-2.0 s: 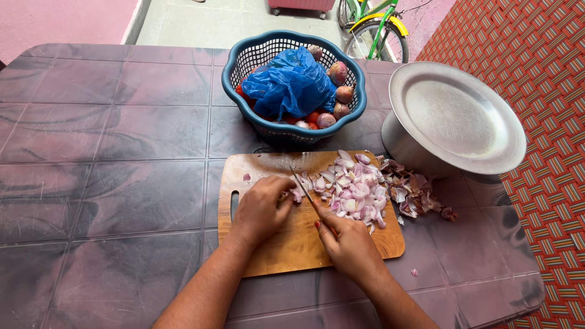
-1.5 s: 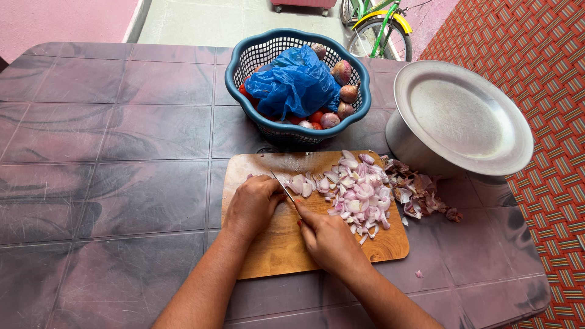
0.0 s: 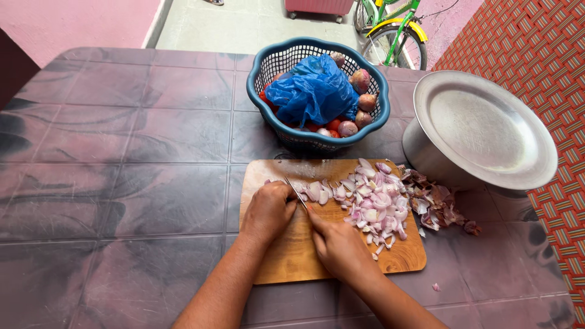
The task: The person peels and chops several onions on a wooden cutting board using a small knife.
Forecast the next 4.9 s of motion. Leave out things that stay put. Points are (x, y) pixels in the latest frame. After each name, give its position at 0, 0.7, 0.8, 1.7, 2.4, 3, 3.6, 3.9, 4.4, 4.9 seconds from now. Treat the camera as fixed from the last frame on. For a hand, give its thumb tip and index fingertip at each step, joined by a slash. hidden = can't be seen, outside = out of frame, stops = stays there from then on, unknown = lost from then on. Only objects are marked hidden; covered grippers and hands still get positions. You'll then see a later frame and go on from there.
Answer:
small knife with orange handle: (303, 203) (318, 219) (358, 215) (450, 198) (445, 193) (432, 209) (431, 211) (458, 198) (526, 274) (548, 262)
whole red onion: (360, 80) (360, 80) (360, 80) (360, 80) (360, 80) (361, 84) (366, 78) (436, 110) (527, 252) (530, 260)
left hand: (295, 200)/(294, 196) (295, 199)/(293, 188) (296, 203)/(292, 176) (317, 191)/(317, 169) (389, 155)/(395, 144) (366, 87)/(354, 81) (371, 82)/(364, 75) (437, 115)/(429, 98) (528, 259)/(528, 236) (518, 256)/(527, 242)
right hand: (314, 228)/(309, 206) (335, 245)/(328, 222) (364, 231)/(356, 209) (442, 218)/(451, 199) (437, 215)/(446, 200) (428, 218)/(439, 202) (425, 221)/(436, 205) (452, 218)/(455, 208) (540, 277)/(517, 277) (528, 266)/(531, 289)

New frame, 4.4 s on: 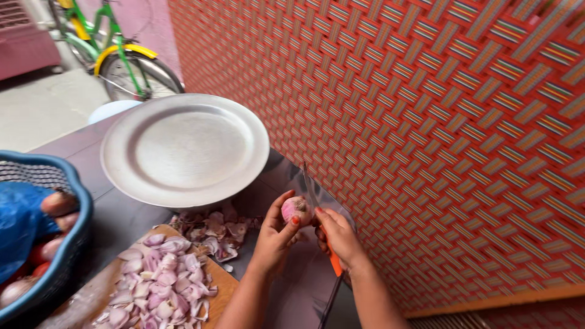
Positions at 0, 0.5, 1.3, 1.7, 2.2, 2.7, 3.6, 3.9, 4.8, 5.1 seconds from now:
small knife with orange handle: (318, 215) (317, 199) (319, 204) (310, 202) (308, 205) (302, 204) (316, 197) (316, 212) (305, 198) (313, 208)
left hand: (298, 217)/(294, 192) (299, 214)/(301, 192) (306, 219)/(301, 193) (303, 218)/(294, 193) (295, 217)/(297, 196) (300, 218)/(290, 196) (291, 212)/(298, 196) (294, 216)/(295, 200) (287, 211)/(294, 204) (290, 211)/(300, 202)
right hand: (324, 210)/(317, 221) (307, 216)/(327, 223) (309, 213)/(315, 219) (308, 208)/(308, 221) (305, 217)/(312, 227) (305, 211)/(307, 217) (300, 221)/(325, 208) (303, 232)/(328, 224) (293, 214)/(308, 204) (300, 233)/(330, 220)

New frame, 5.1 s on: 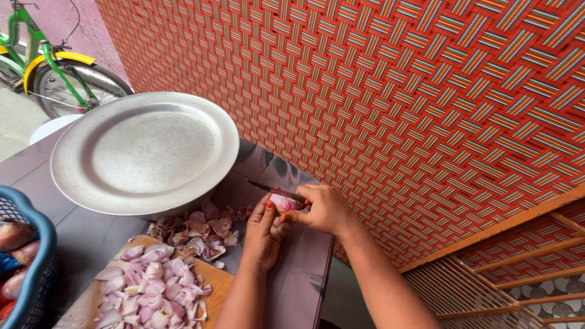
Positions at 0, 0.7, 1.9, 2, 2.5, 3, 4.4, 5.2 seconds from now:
small knife with orange handle: (291, 196) (293, 199) (258, 191) (241, 200) (216, 228) (207, 195) (169, 300) (97, 326)
whole red onion: (284, 203) (282, 202) (246, 198) (232, 203) (154, 265) outside outside outside
left hand: (268, 203)/(277, 192) (268, 202)/(275, 191) (236, 203)/(236, 182) (220, 209)/(223, 187) (136, 278)/(132, 258) outside outside outside/(68, 324)
right hand: (282, 222)/(309, 203) (281, 215)/(309, 208) (259, 207)/(276, 209) (246, 212)/(252, 215) (215, 239)/(236, 240) (213, 210)/(208, 203) (180, 310)/(200, 301) outside/(128, 318)

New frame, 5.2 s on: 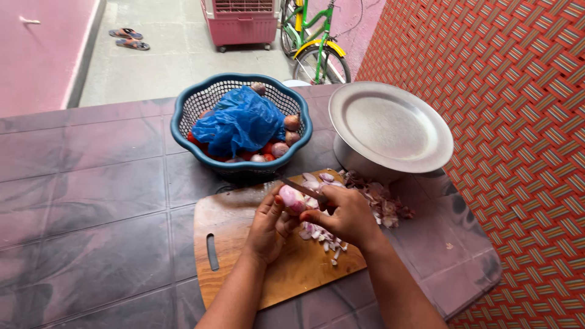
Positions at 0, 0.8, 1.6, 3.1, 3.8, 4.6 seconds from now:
small knife with orange handle: (313, 194) (315, 210) (347, 192) (310, 210) (404, 171) (312, 209)
whole red onion: (292, 199) (289, 201) (293, 201) (296, 206) (287, 204) (250, 201)
left hand: (277, 198)/(289, 184) (277, 202)/(280, 189) (273, 199)/(290, 187) (282, 206)/(298, 195) (265, 200)/(286, 195) (227, 202)/(253, 191)
right hand: (301, 217)/(321, 205) (324, 214)/(342, 226) (333, 208)/(343, 205) (306, 218)/(315, 221) (396, 184)/(390, 187) (312, 223)/(315, 209)

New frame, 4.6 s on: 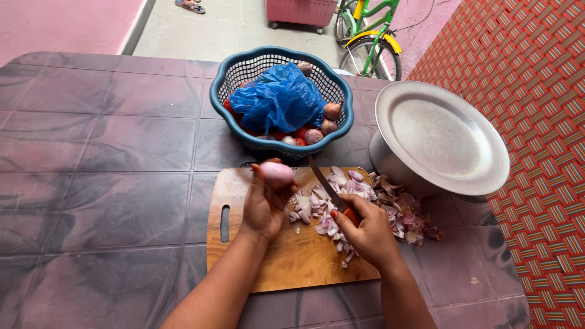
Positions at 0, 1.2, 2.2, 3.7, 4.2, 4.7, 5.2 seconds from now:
small knife with orange handle: (335, 199) (358, 209) (372, 216) (391, 208) (390, 223) (402, 220) (337, 157)
whole red onion: (276, 174) (248, 167) (253, 167) (265, 170) (263, 168) (266, 172) (290, 173)
pile of chopped onion: (331, 208) (337, 205) (348, 206) stops
pile of onion peels: (405, 214) (405, 214) (405, 214) (419, 208) (413, 207) (407, 206) (409, 212)
left hand: (253, 169)/(281, 164) (220, 159)/(251, 156) (225, 158)/(255, 157) (242, 159)/(269, 159) (239, 157)/(266, 157) (243, 159)/(267, 161) (276, 166)/(296, 160)
right hand: (333, 213)/(339, 200) (348, 223)/(358, 197) (372, 235)/(377, 209) (389, 218)/(397, 200) (393, 237)/(401, 223) (404, 223)/(410, 208) (343, 172)/(340, 174)

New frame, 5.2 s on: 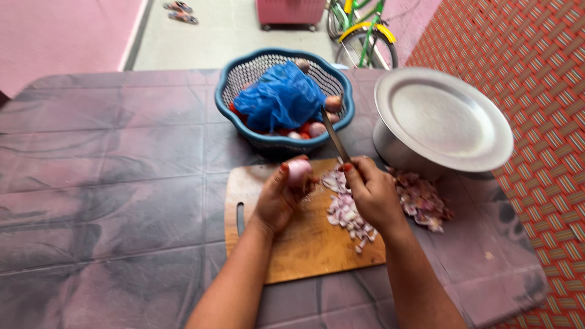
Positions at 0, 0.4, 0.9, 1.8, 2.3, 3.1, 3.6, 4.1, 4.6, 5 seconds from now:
small knife with orange handle: (341, 151) (335, 171) (315, 188) (307, 180) (319, 178) (419, 155) (430, 170) (402, 148) (332, 179) (338, 170)
whole red onion: (297, 171) (309, 185) (303, 199) (297, 197) (306, 185) (306, 174) (307, 177) (317, 176) (315, 175) (312, 175)
left hand: (282, 166)/(302, 158) (299, 190)/(308, 165) (292, 169)/(306, 175) (303, 187)/(296, 182) (299, 180)/(312, 169) (319, 181)/(299, 162) (320, 184)/(302, 164) (318, 183)/(313, 161) (317, 190)/(314, 158) (310, 186)/(309, 160)
right hand: (348, 165)/(346, 167) (324, 188)/(337, 189) (299, 218)/(323, 203) (317, 201)/(308, 223) (325, 190)/(317, 210) (424, 163)/(420, 169) (436, 186)/(442, 183) (404, 170)/(403, 156) (321, 191)/(335, 199) (334, 180)/(334, 191)

